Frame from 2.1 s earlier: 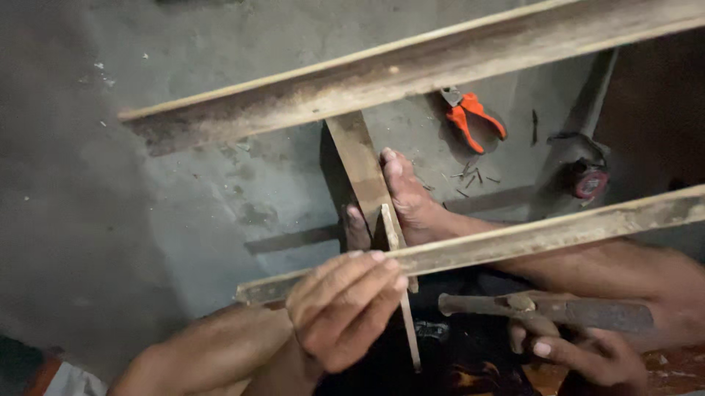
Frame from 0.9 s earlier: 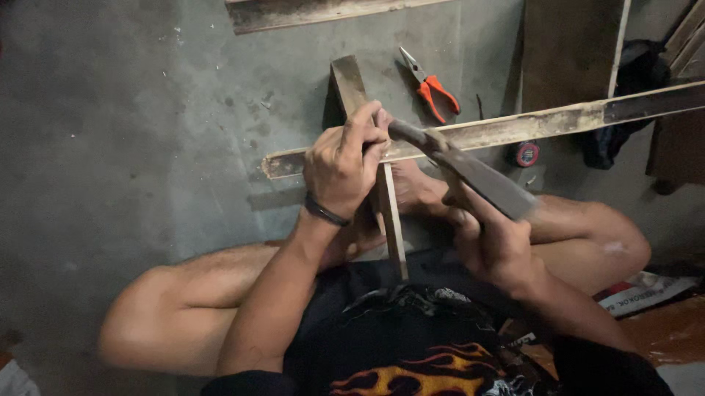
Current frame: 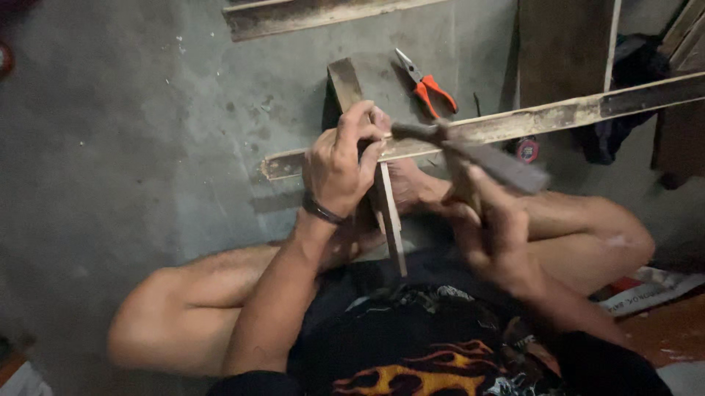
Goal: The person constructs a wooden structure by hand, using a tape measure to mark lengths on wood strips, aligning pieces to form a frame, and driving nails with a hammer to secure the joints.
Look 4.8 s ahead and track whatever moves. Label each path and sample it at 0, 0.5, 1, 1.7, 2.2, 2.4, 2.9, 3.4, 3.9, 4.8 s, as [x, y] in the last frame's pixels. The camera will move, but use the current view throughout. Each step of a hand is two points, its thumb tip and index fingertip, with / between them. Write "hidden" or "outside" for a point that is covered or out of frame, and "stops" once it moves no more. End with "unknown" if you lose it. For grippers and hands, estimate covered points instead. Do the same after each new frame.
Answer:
hammer with wooden handle: [460, 163] [449, 167] [455, 169] [450, 175] [468, 199] [430, 176] [471, 186] [468, 195] [458, 188] [474, 156]
ladder-like frame of bamboo rails and boards: [613, 33] [617, 34] [620, 34] [619, 37] [629, 32] [623, 37] [625, 39] [625, 37] [620, 37] [616, 37]
left hand: [376, 141]/[366, 99] [384, 161]/[372, 90] [386, 162]/[371, 90] [384, 161]/[369, 90] [382, 141]/[366, 94] [383, 144]/[370, 106] [376, 143]/[370, 107] [380, 145]/[369, 109] [378, 144]/[368, 109] [369, 150]/[388, 117]
right hand: [461, 212]/[474, 173] [455, 210]/[466, 184] [461, 213]/[452, 185] [464, 218]/[455, 198] [454, 232]/[448, 200] [450, 227]/[443, 195] [460, 229]/[459, 199] [464, 219]/[451, 211] [456, 226]/[449, 196] [474, 214]/[495, 181]

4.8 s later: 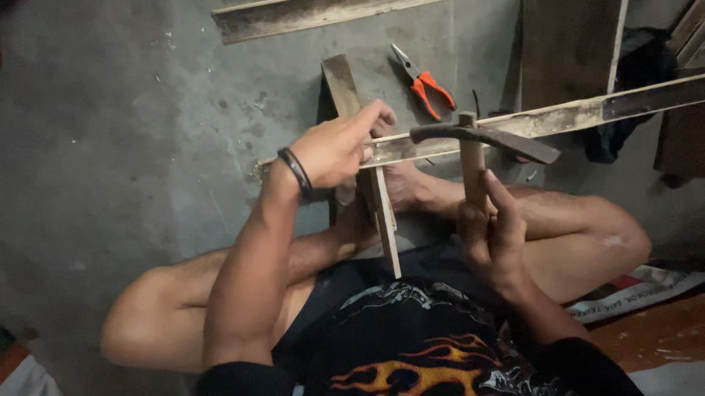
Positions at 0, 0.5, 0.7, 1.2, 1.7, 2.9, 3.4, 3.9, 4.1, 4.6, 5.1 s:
hammer with wooden handle: [474, 154] [500, 238] [426, 169] [481, 218] [415, 176] [413, 178] [457, 228] [404, 185] [447, 215] [405, 185] [439, 177]
ladder-like frame of bamboo rails and boards: [617, 35] [630, 38] [626, 39] [626, 38] [618, 43] [625, 44] [630, 44] [629, 49] [633, 48] [634, 43] [627, 45]
right hand: [472, 212]/[494, 179] [449, 225]/[451, 200] [449, 224]/[441, 201] [448, 223]/[440, 199] [443, 224]/[430, 204] [440, 227]/[436, 208] [436, 206]/[435, 197] [428, 206]/[421, 194] [433, 210]/[428, 197] [428, 209]/[420, 194] [439, 215]/[435, 186]

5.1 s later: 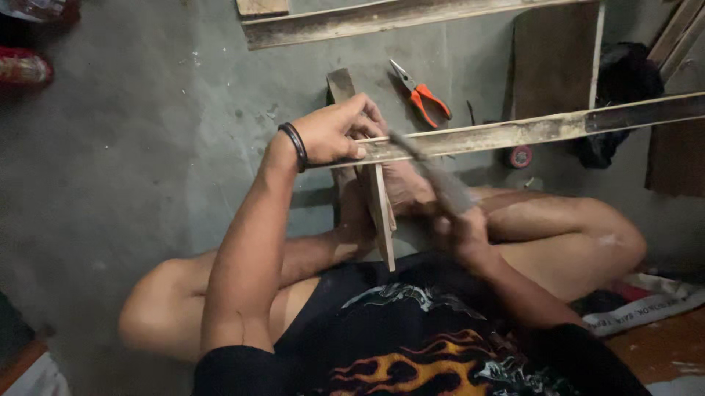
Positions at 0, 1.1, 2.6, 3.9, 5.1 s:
hammer with wooden handle: [434, 181] [469, 116] [461, 113] stops
long thick wooden block: [358, 147] [358, 147] [360, 146] [350, 63] [350, 63]
left hand: [364, 155]/[378, 124] [391, 119]/[381, 115] [343, 159]/[344, 134] [341, 166]/[343, 137] [269, 151]/[258, 144]
right hand: [438, 220]/[433, 192] [475, 158]/[482, 156] [383, 222]/[385, 181] [411, 175]/[414, 164] [452, 178]/[457, 159]

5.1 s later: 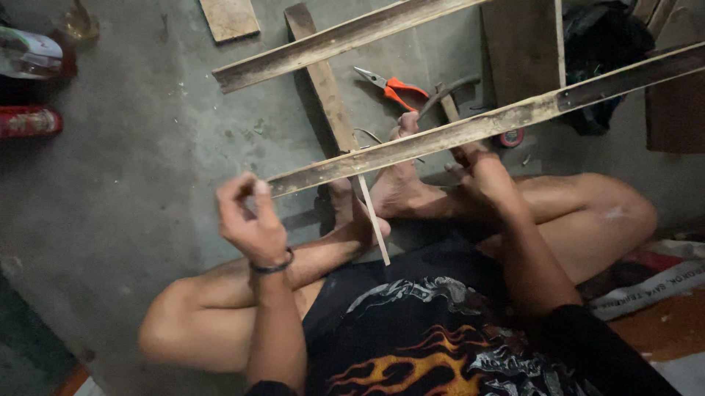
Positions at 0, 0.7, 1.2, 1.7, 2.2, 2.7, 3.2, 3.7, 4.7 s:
red and black tape measure: [510, 136] [510, 136] [494, 137] [507, 153] [572, 136] [553, 178] [445, 204] [565, 131] [642, 85]
ladder-like frame of bamboo rails and boards: [559, 38] [559, 38] [559, 38] [559, 38] [543, 28] [522, 57] stops
left hand: [259, 180]/[248, 175] [293, 205]/[284, 201] [344, 192]/[339, 188] [411, 194]/[410, 182] [393, 148]/[410, 116] [409, 168]/[413, 137] [406, 223]/[402, 216] [329, 191]/[304, 188] [336, 181]/[306, 183]
right hand: [450, 166]/[452, 146] [426, 139]/[438, 110] [474, 139]/[494, 116] [478, 172]/[488, 146] [539, 150]/[564, 139] [525, 217]/[518, 172] [431, 234]/[423, 203] [568, 140]/[582, 121] [573, 116]/[584, 107]

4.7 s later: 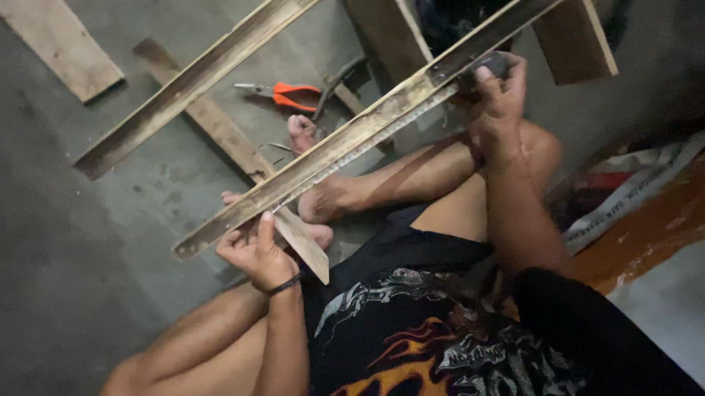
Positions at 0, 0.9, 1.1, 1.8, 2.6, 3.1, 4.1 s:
red and black tape measure: [486, 72] [494, 87] [493, 91] [514, 84] [508, 87] stops
left hand: [269, 216]/[240, 228] [264, 231]/[240, 218] [264, 234]/[244, 221] [271, 240]/[250, 225] [270, 246]/[246, 229] [273, 240]/[244, 220] [275, 246]/[249, 219]
right hand: [483, 75]/[495, 59] [479, 96]/[490, 83] [487, 97]/[495, 80] [502, 93]/[511, 77] [497, 97]/[509, 78] [494, 99]/[509, 80] [498, 102]/[513, 81]

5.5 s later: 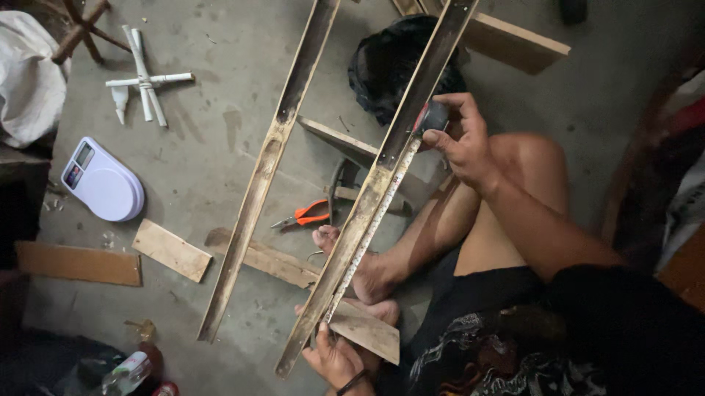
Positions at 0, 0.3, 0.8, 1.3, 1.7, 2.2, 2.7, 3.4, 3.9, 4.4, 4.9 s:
red and black tape measure: [432, 119] [432, 115] [435, 106] [434, 105] [365, 146] [309, 100] [298, 91] [303, 83] [299, 89] [300, 91] [300, 81]
left hand: [325, 325]/[303, 311] [326, 320]/[306, 307] [327, 309]/[312, 297] [335, 308]/[320, 298] [307, 379]/[292, 381] [247, 289]/[234, 300] [245, 288]/[232, 288] [245, 285]/[230, 283] [246, 281]/[233, 278] [245, 282]/[230, 279] [235, 279]/[232, 276]
right hand: [426, 135]/[435, 102] [427, 129]/[436, 100] [427, 119]/[436, 94] [427, 119]/[435, 93] [384, 148]/[385, 116] [315, 78]/[323, 55] [303, 72]/[306, 55] [307, 67]/[313, 47] [302, 83]/[308, 58] [300, 82]/[306, 55] [309, 58]/[313, 32]

